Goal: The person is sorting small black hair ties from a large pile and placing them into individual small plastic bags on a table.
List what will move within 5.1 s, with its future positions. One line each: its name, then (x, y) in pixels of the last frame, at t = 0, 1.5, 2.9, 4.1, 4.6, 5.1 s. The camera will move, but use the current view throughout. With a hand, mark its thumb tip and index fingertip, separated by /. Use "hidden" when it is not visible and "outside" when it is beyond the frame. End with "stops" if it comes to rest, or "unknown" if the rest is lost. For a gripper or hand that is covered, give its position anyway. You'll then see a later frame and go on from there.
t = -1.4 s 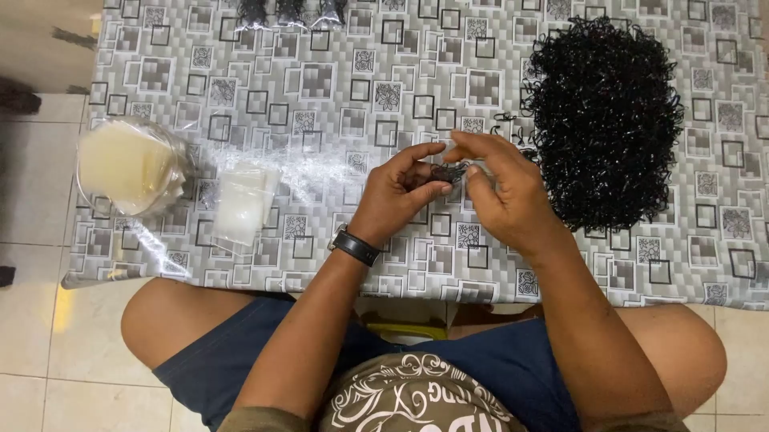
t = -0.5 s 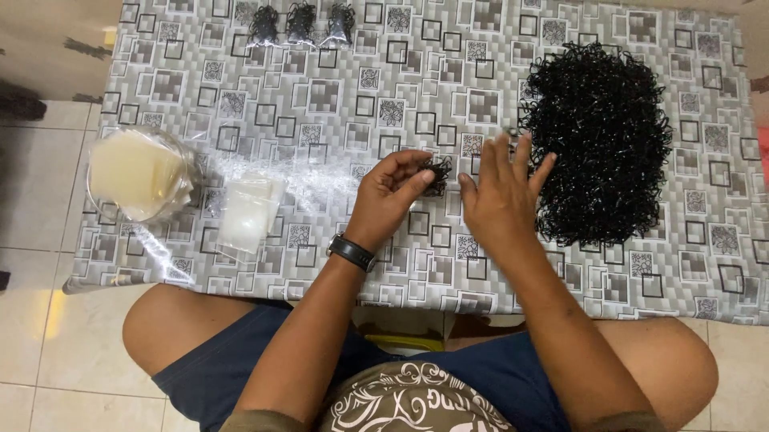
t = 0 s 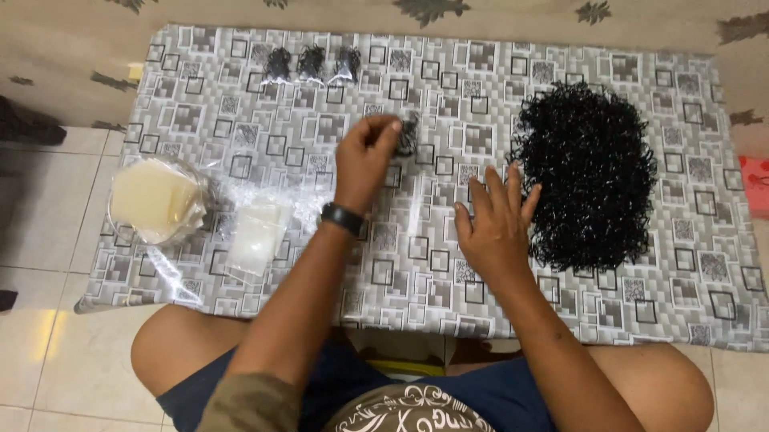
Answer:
small clear bag of black hair ties: (406, 136) (384, 67) stops
small clear plastic bag: hidden hidden hidden (437, 254) (432, 248) (423, 243)
left hand: (404, 125)/(401, 121) (432, 131)/(419, 94) (281, 258)/(266, 234) (438, 244)/(438, 238) (427, 243)/(426, 236) (423, 247)/(416, 217)
right hand: (458, 206)/(471, 186) (462, 206)/(473, 182) (474, 210)/(494, 189) (443, 247)/(444, 248) (443, 239)/(450, 229) (446, 245)/(448, 244)

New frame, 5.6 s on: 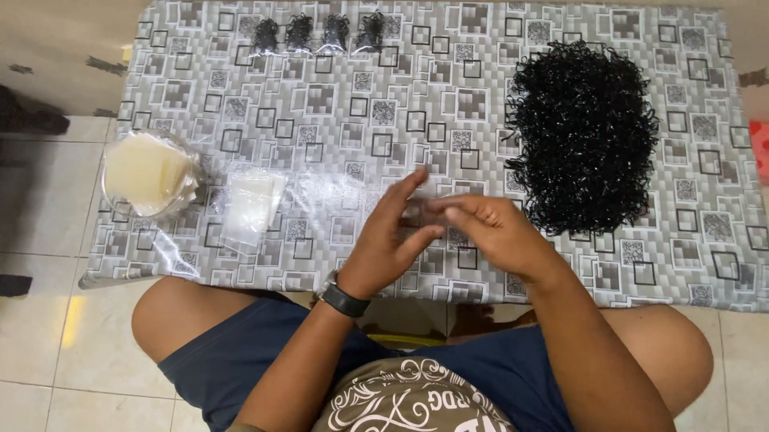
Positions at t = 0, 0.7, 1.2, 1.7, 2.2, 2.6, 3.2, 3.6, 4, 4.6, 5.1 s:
small clear plastic bag: (423, 212) (444, 206) (441, 204) (445, 208) (411, 196) (416, 196) (425, 196) (424, 196) (403, 185) (417, 187) (431, 202)
left hand: (444, 231)/(426, 169) (420, 205)/(434, 191) (444, 215)/(442, 177) (451, 218)/(453, 179) (429, 203)/(413, 166) (437, 207)/(421, 171) (441, 209)/(424, 171) (439, 208)/(423, 170) (420, 196)/(408, 161) (435, 199)/(418, 159) (454, 218)/(434, 174)
right hand: (453, 213)/(430, 207) (461, 220)/(429, 206) (459, 218)/(447, 192) (459, 219)/(444, 204) (546, 178)/(560, 156) (513, 158)/(517, 146) (453, 176)/(454, 167) (458, 175)/(452, 170) (544, 160)/(570, 132) (543, 167)/(544, 158) (523, 161)/(532, 147)

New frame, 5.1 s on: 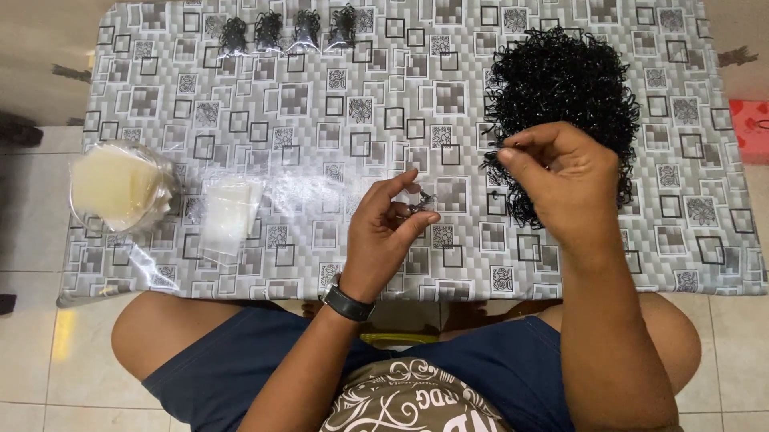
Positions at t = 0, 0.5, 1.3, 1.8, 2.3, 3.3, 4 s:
small clear plastic bag: (411, 200) (419, 204) (432, 208) (433, 206) (419, 191) (401, 197) (424, 206)
left hand: (435, 216)/(413, 171) (439, 219)/(416, 174) (445, 225)/(424, 179) (446, 226)/(423, 178) (430, 212)/(406, 165) (417, 216)/(391, 169) (437, 227)/(417, 177)
right hand: (502, 153)/(510, 139) (460, 183)/(453, 180) (460, 177)/(460, 168) (463, 170)/(458, 162) (482, 152)/(467, 131) (530, 152)/(532, 148) (455, 180)/(455, 170)

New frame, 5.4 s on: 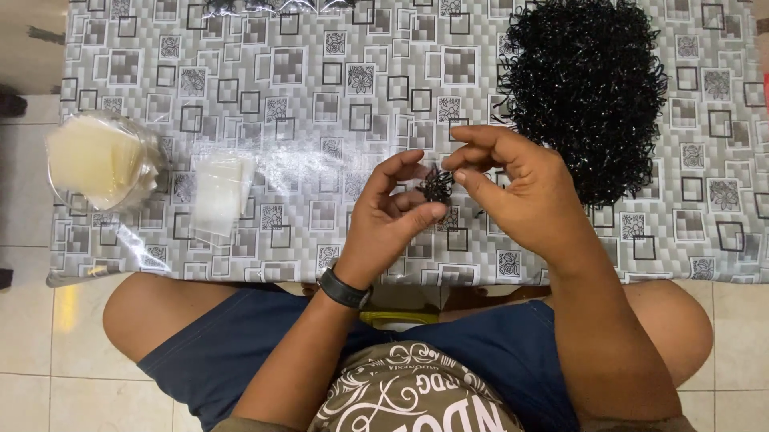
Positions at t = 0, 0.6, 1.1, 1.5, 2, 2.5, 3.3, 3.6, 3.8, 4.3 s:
small clear plastic bag: (435, 187) (407, 172) (397, 172) (411, 192) (431, 199) (423, 195) (401, 187) (397, 181) (411, 192) (429, 200)
left hand: (440, 211)/(418, 155) (416, 184)/(410, 166) (412, 191)/(402, 155) (434, 209)/(424, 164) (448, 216)/(443, 176) (442, 213)/(437, 176) (419, 203)/(409, 162) (411, 192)/(409, 166) (427, 201)/(425, 175) (438, 216)/(441, 186)
right hand: (460, 174)/(453, 133) (492, 182)/(490, 172) (492, 170)/(509, 134) (520, 144)/(522, 132) (461, 178)/(458, 171) (483, 154)/(470, 153) (448, 177)/(451, 178) (507, 154)/(504, 147) (513, 144)/(507, 138) (458, 182)/(453, 172)

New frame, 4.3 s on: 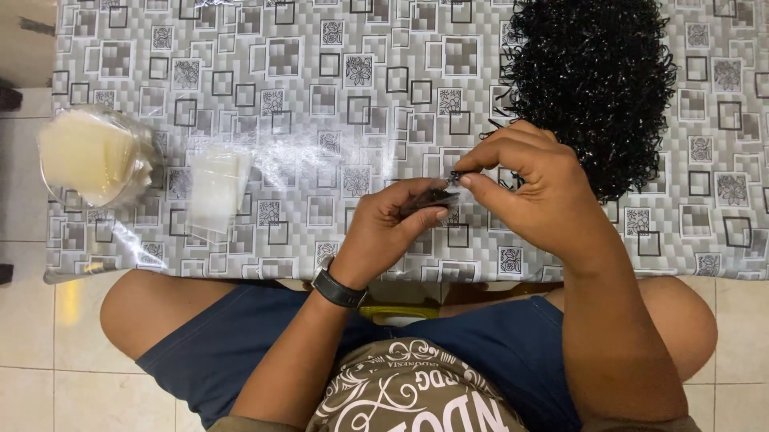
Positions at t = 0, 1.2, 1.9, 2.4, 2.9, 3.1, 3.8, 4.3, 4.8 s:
small clear plastic bag: (433, 198) (403, 178) (427, 192) (445, 201) (443, 198) (446, 192) (435, 190) (403, 155) (426, 170)
left hand: (443, 214)/(445, 183) (417, 187)/(413, 166) (443, 211)/(439, 179) (449, 212)/(453, 189) (449, 208)/(455, 186) (449, 208)/(455, 180) (444, 205)/(450, 178) (421, 173)/(417, 136) (438, 185)/(441, 156)
right hand: (463, 179)/(458, 170) (462, 198)/(459, 172) (533, 149)/(531, 140) (465, 185)/(462, 179) (456, 184)/(450, 185) (473, 176)/(446, 156) (452, 177)/(445, 128) (442, 190)/(451, 133) (444, 153)/(446, 142)

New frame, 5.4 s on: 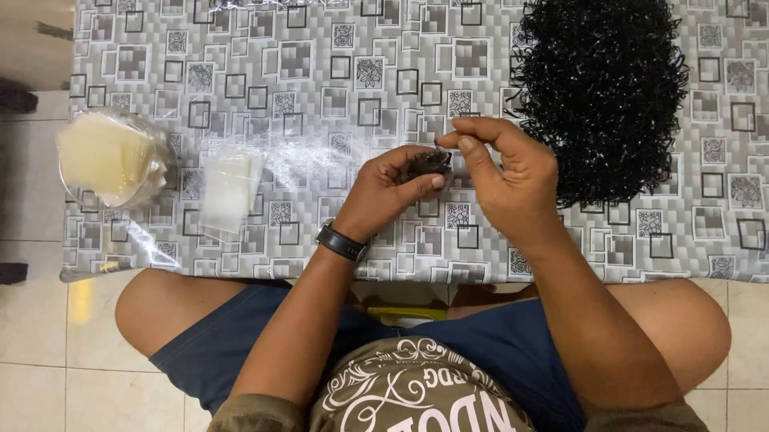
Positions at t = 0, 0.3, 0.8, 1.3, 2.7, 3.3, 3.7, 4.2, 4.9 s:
small clear plastic bag: (429, 164) (427, 162) (408, 149) (390, 141) (389, 23) outside outside stops
left hand: (445, 181)/(446, 152) (440, 179)/(439, 150) (419, 160)/(415, 135) (395, 142)/(390, 120) (415, 154)/(404, 117) (409, 156)/(400, 127) (405, 154)/(393, 120) (388, 107)/(389, 81) (239, 194)/(234, 188)
right hand: (462, 137)/(453, 127) (475, 131)/(461, 119) (432, 161)/(423, 130) (432, 174)/(427, 164) (405, 75)/(394, 64) (381, 39)/(373, 18) (411, 70)/(419, 50) (514, 111)/(521, 95) (539, 124)/(538, 123)

